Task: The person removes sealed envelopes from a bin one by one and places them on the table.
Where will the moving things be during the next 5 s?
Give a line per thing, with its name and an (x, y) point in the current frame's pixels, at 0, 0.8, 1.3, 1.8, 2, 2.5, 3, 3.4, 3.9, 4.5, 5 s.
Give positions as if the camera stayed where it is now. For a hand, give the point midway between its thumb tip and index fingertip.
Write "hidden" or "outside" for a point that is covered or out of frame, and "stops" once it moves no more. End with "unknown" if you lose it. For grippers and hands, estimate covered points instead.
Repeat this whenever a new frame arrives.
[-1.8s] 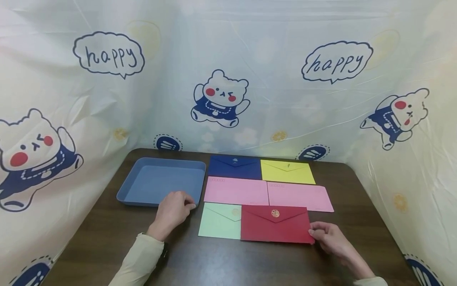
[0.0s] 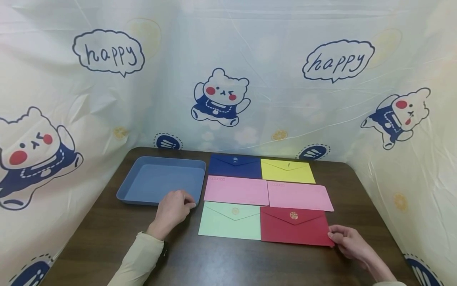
red envelope with gold seal: (295, 226) (301, 227) stops
right hand: (320, 236) (327, 236) (329, 238) (330, 237) (330, 236) (331, 237) (331, 238) (330, 237) (329, 236) (329, 236) (317, 234)

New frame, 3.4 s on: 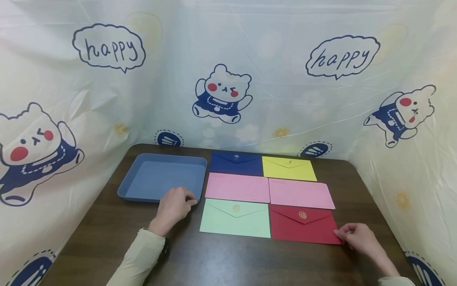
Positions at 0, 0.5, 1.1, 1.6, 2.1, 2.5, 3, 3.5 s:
right hand: (331, 235) (330, 234) (330, 234) (318, 232) (312, 236) stops

